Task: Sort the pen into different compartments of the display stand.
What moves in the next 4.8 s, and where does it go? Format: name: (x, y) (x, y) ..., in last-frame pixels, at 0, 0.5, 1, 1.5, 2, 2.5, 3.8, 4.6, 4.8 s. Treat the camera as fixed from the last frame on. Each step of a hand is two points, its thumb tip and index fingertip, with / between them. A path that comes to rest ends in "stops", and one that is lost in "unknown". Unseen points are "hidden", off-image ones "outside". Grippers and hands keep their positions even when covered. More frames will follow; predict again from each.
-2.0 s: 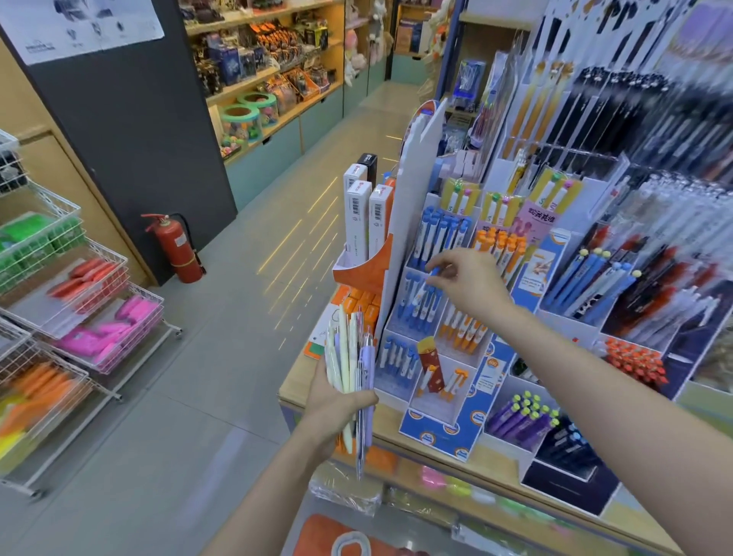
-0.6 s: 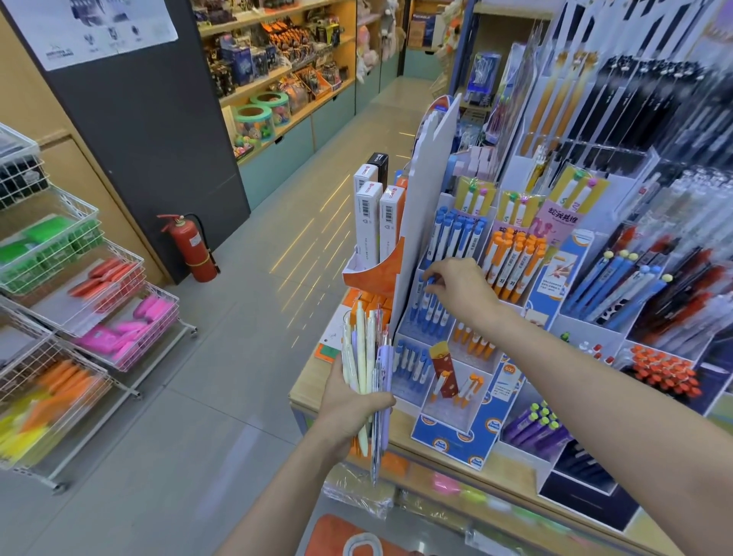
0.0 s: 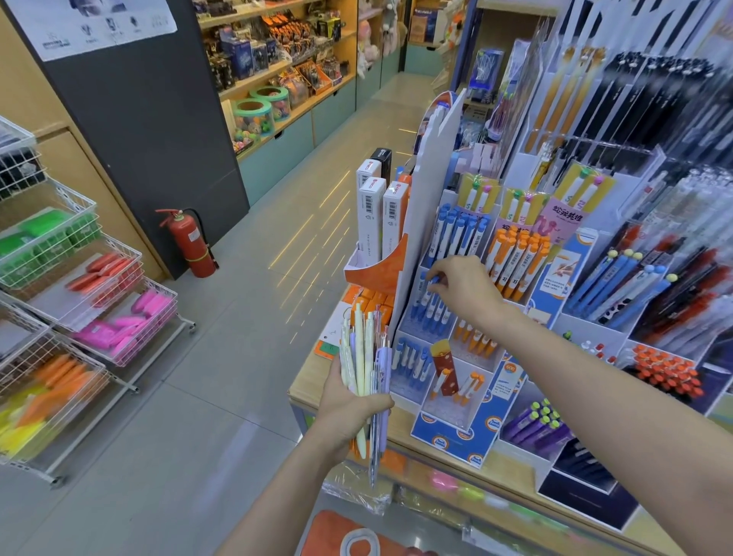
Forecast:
bunch of assorted pens: (365, 378) (367, 376) (375, 380) (437, 378) (533, 412) outside outside outside outside
left hand: (394, 402)/(369, 352) (395, 400)/(371, 351) (402, 408)/(381, 354) (463, 416)/(448, 355) (561, 457)/(553, 390) outside outside outside outside
right hand: (433, 282)/(430, 275) (434, 287)/(429, 279) (424, 287)/(420, 289) (477, 325)/(469, 308) (572, 404)/(576, 401) outside outside outside outside

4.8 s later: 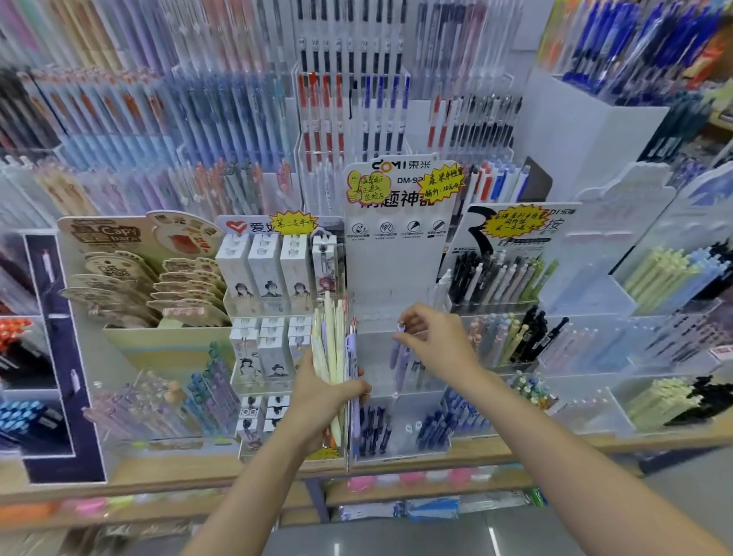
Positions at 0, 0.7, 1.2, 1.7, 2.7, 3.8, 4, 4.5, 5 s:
bunch of assorted pens: (336, 369) (332, 383) (339, 380) (343, 382) (338, 382) (342, 383) (348, 381) (519, 378) (693, 393)
lavender pen: hidden hidden (358, 398) (367, 392) (391, 362) (389, 369) (392, 367) hidden hidden
left hand: (366, 391)/(344, 349) (362, 403)/(337, 356) (371, 402)/(344, 350) (377, 387)/(351, 354) (372, 391)/(341, 352) (374, 397)/(351, 357) (381, 395)/(358, 355) (552, 409)/(534, 356) outside/(686, 372)
right hand: (394, 334)/(401, 328) (384, 350)/(397, 340) (349, 348)/(358, 347) (365, 345)/(367, 346) (399, 341)/(396, 343) (399, 348)/(386, 345) (397, 348)/(389, 341) (543, 373)/(555, 377) outside

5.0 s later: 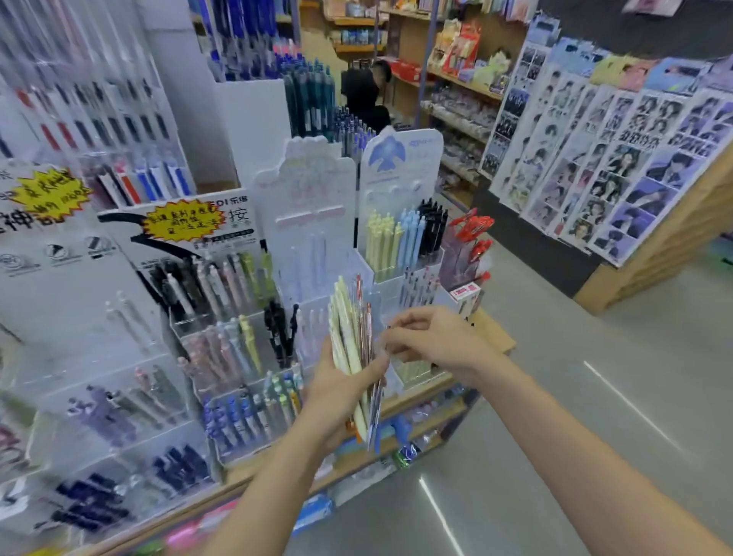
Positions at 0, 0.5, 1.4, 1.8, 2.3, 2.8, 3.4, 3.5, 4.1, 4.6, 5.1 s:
bunch of assorted pens: (355, 355) (375, 284) (377, 304) (377, 310) (379, 308) (386, 307) (389, 310) (390, 310) (410, 306) (413, 308) (421, 313)
clear pen with dark pattern: (379, 373) (421, 273) (423, 275) (417, 277) (412, 284) (418, 281) hidden hidden hidden hidden hidden
clear pen with pink top: hidden hidden hidden hidden hidden hidden (407, 298) (414, 291) (456, 271) (443, 285) (446, 274)
clear pen with red pattern: hidden hidden hidden hidden hidden hidden (387, 271) (388, 271) (413, 277) (417, 278) (423, 284)
left hand: (392, 357)/(364, 333) (400, 292)/(375, 268) (407, 303)/(374, 289) (407, 308)/(370, 292) (406, 308)/(375, 291) (413, 308)/(384, 288) (411, 301)/(382, 291) (410, 300)/(385, 291) (432, 304)/(409, 292) (436, 305)/(412, 291) (441, 311)/(421, 297)
right hand: (382, 337)/(388, 340) (431, 260)/(429, 256) (415, 266)/(410, 264) (409, 264)/(406, 263) (400, 279)/(398, 272) (400, 265)/(395, 261) (404, 269)/(399, 264) (415, 262)/(406, 261) (454, 256)/(452, 249) (442, 268)/(438, 263) (448, 248)/(444, 250)

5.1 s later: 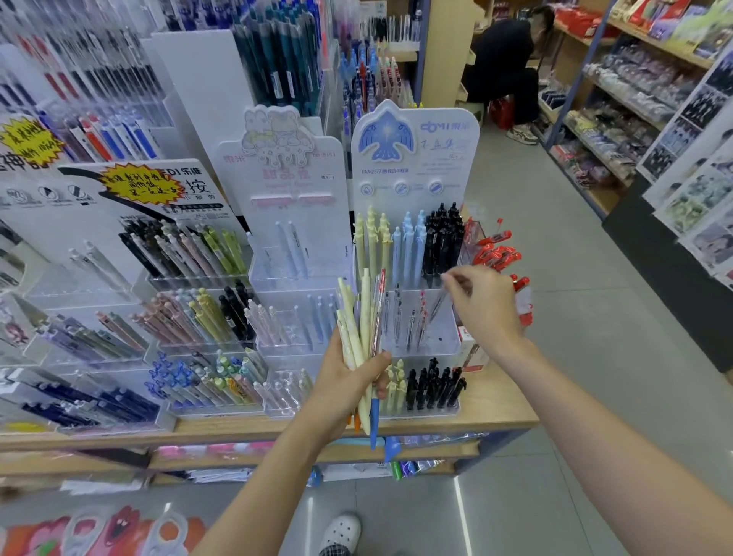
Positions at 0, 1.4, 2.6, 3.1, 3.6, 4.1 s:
bunch of assorted pens: (363, 350) (386, 361) (364, 357) (362, 356) (365, 355) (373, 357)
clear pen with red pattern: (379, 315) (407, 321) (432, 318) (430, 319) (427, 320) hidden
left hand: (390, 356)/(374, 329) (418, 368)/(400, 338) (391, 356)/(377, 342) (390, 357)/(378, 341) (394, 357)/(381, 343) (400, 358)/(389, 350)
right hand: (446, 275)/(445, 276) (401, 305)/(398, 308) (432, 319)/(430, 305) (432, 309)/(429, 297) (431, 304)/(433, 294) (410, 287)/(406, 285)

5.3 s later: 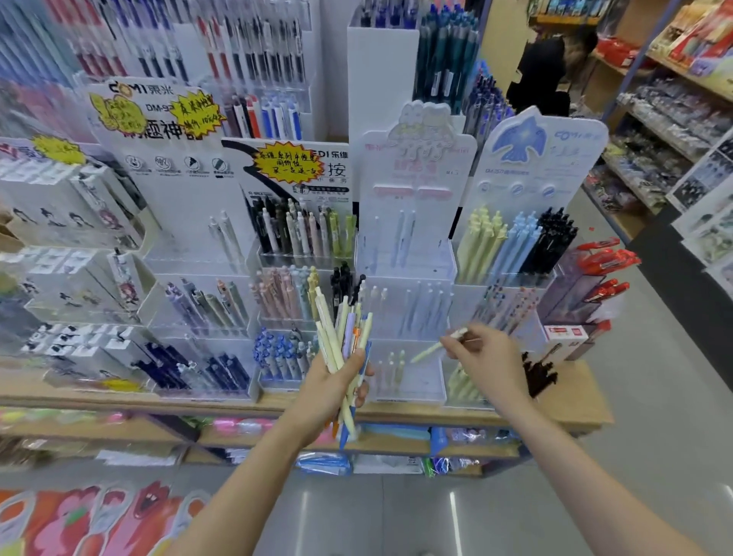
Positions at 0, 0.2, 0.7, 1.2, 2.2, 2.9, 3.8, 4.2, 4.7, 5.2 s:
bunch of assorted pens: (344, 361) (337, 370) (344, 375) (354, 374) (357, 369) (356, 370) (364, 379) (374, 391) (370, 383) (366, 375)
cream click pen: (439, 345) (418, 356) (411, 369) (409, 369) hidden hidden hidden hidden hidden hidden
cream click pen: (362, 350) (357, 360) (363, 365) (375, 361) (411, 356) (418, 372) (408, 374) hidden hidden hidden
cream click pen: hidden hidden hidden hidden hidden hidden (355, 354) (373, 358) (401, 337) (431, 351)
left hand: (366, 349)/(365, 358) (360, 361)/(360, 372) (365, 367)/(368, 381) (377, 366)/(380, 379) (376, 365)/(381, 381) (376, 362)/(381, 376) (386, 377)/(386, 388) (400, 387)/(395, 386) (400, 387)/(388, 383) (391, 372)/(378, 369)
right hand: (444, 336)/(447, 344) (425, 345)/(429, 354) (410, 360)/(413, 360) (414, 368)/(416, 343) (436, 325)/(431, 318) (427, 361)/(426, 355) (415, 325)/(413, 321) (365, 332)/(370, 327) (418, 297)/(402, 299) (440, 336)/(435, 341)

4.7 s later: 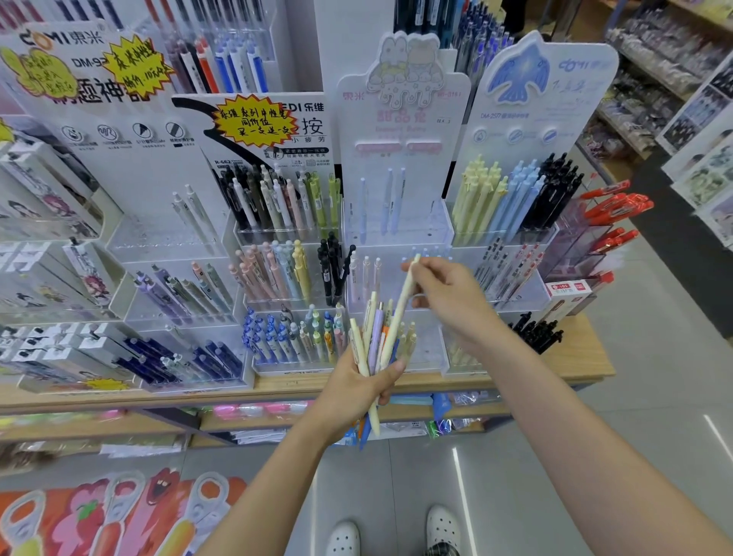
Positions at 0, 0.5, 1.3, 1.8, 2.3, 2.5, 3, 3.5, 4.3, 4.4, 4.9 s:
cream click pen: (400, 310) (431, 321) (420, 339) hidden hidden hidden hidden hidden hidden hidden hidden
cream click pen: hidden (355, 349) (360, 360) (378, 359) (396, 351) (453, 325) (430, 336) (421, 345) hidden hidden hidden
cream click pen: hidden hidden hidden hidden (364, 329) (358, 333) (356, 332) (354, 333) (376, 334) (382, 318) (450, 322)
left hand: (403, 363)/(389, 359) (391, 347)/(378, 345) (393, 350)/(382, 349) (410, 352)/(400, 325) (386, 332)/(392, 332) (386, 344)/(384, 343) (388, 343)/(383, 342) (384, 343)/(379, 341) (404, 351)/(399, 334) (402, 352)/(396, 332) (402, 343)/(392, 349)
right hand: (415, 265)/(397, 269) (441, 305)/(435, 310) (424, 331)/(424, 310) (356, 333)/(362, 312) (409, 314)/(404, 300) (466, 293)/(467, 285) (436, 321)/(439, 314) (420, 339)/(424, 334) (372, 300)/(380, 304) (382, 282)/(385, 288) (457, 301)/(454, 299)

